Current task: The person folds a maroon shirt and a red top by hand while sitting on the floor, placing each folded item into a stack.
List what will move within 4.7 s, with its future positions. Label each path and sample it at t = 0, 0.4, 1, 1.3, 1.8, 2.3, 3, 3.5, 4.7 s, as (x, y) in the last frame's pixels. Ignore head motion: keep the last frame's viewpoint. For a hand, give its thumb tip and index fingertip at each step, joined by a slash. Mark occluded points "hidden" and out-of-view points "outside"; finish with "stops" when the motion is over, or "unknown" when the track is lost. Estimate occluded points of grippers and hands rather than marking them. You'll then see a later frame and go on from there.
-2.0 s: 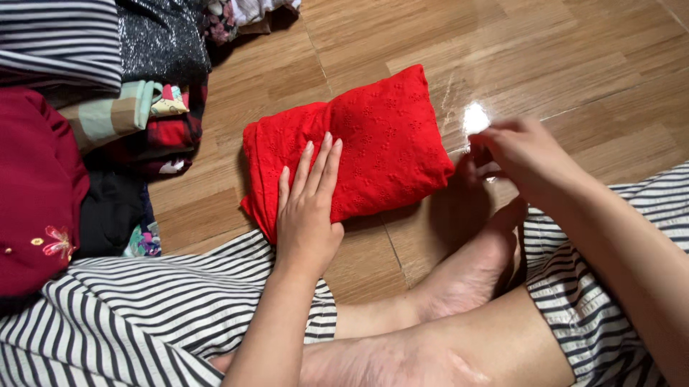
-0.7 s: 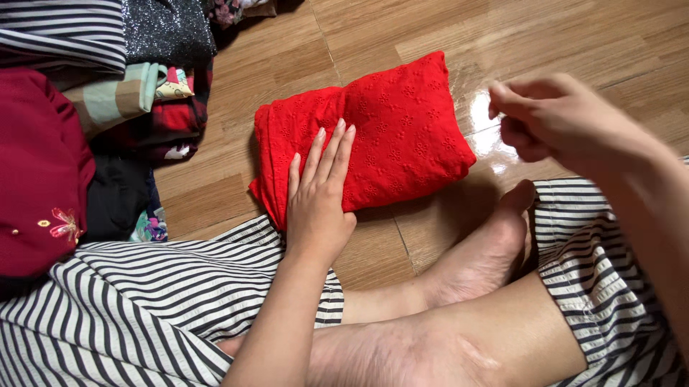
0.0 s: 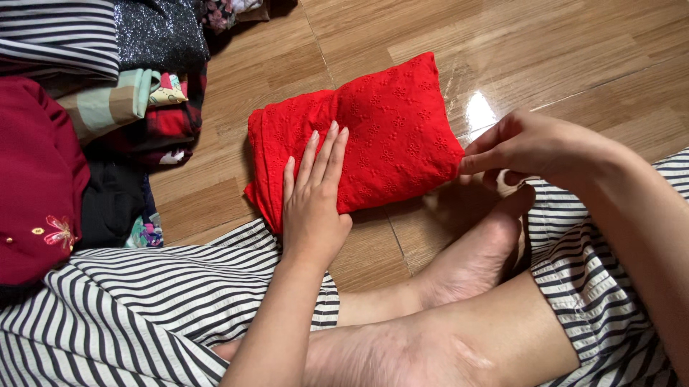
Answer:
right hand: (462, 177)/(463, 185) (472, 175)/(475, 184) (461, 174)/(462, 178) (454, 157)/(452, 160) (455, 167)/(456, 163) (458, 156)/(459, 152) (463, 150)/(462, 165) (463, 140)/(462, 149) (476, 181)/(467, 179)

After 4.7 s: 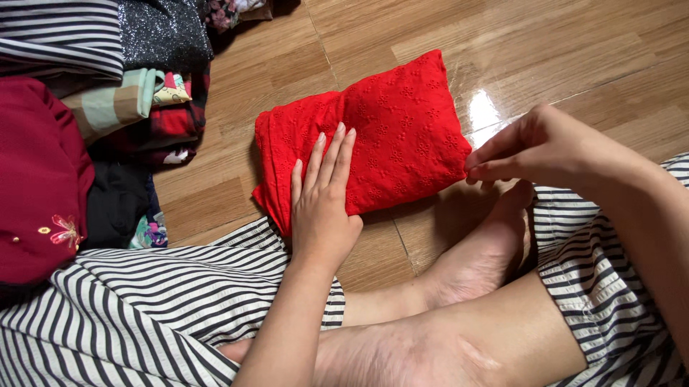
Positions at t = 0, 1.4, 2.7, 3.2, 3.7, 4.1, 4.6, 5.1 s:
right hand: (480, 181)/(472, 179) (482, 169)/(479, 178) (488, 137)/(491, 152) (488, 152)/(479, 150) (477, 162)/(478, 174) (468, 182)/(455, 183) (468, 181)/(459, 178) (488, 165)/(483, 171)

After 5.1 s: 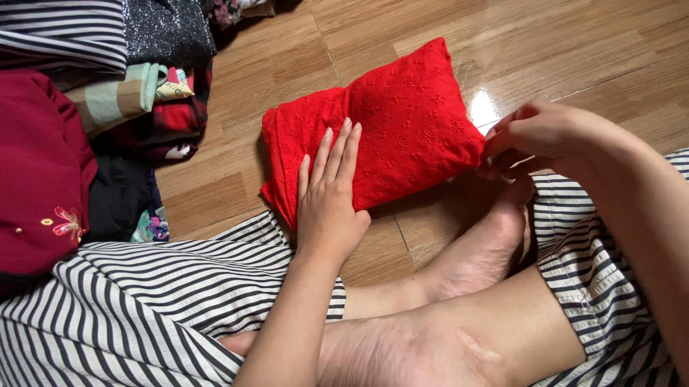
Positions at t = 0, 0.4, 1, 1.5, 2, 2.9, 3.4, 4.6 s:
folded red embroidered top: (370, 135) (370, 137) (370, 138) (372, 137) (368, 149) (382, 189) (374, 191) (161, 136)
left hand: (353, 220)/(359, 132) (353, 217)/(362, 132) (353, 218)/(361, 132) (394, 215)/(363, 131) (291, 154)/(275, 165) (285, 163)/(269, 167) (456, 212)/(407, 138) (92, 155)/(124, 127)
right hand: (489, 162)/(483, 168) (466, 119)/(456, 136) (473, 142)/(475, 143) (475, 146)/(463, 152) (420, 89)/(436, 93) (435, 94)/(445, 124) (413, 118)/(436, 134) (223, 123)/(238, 99)

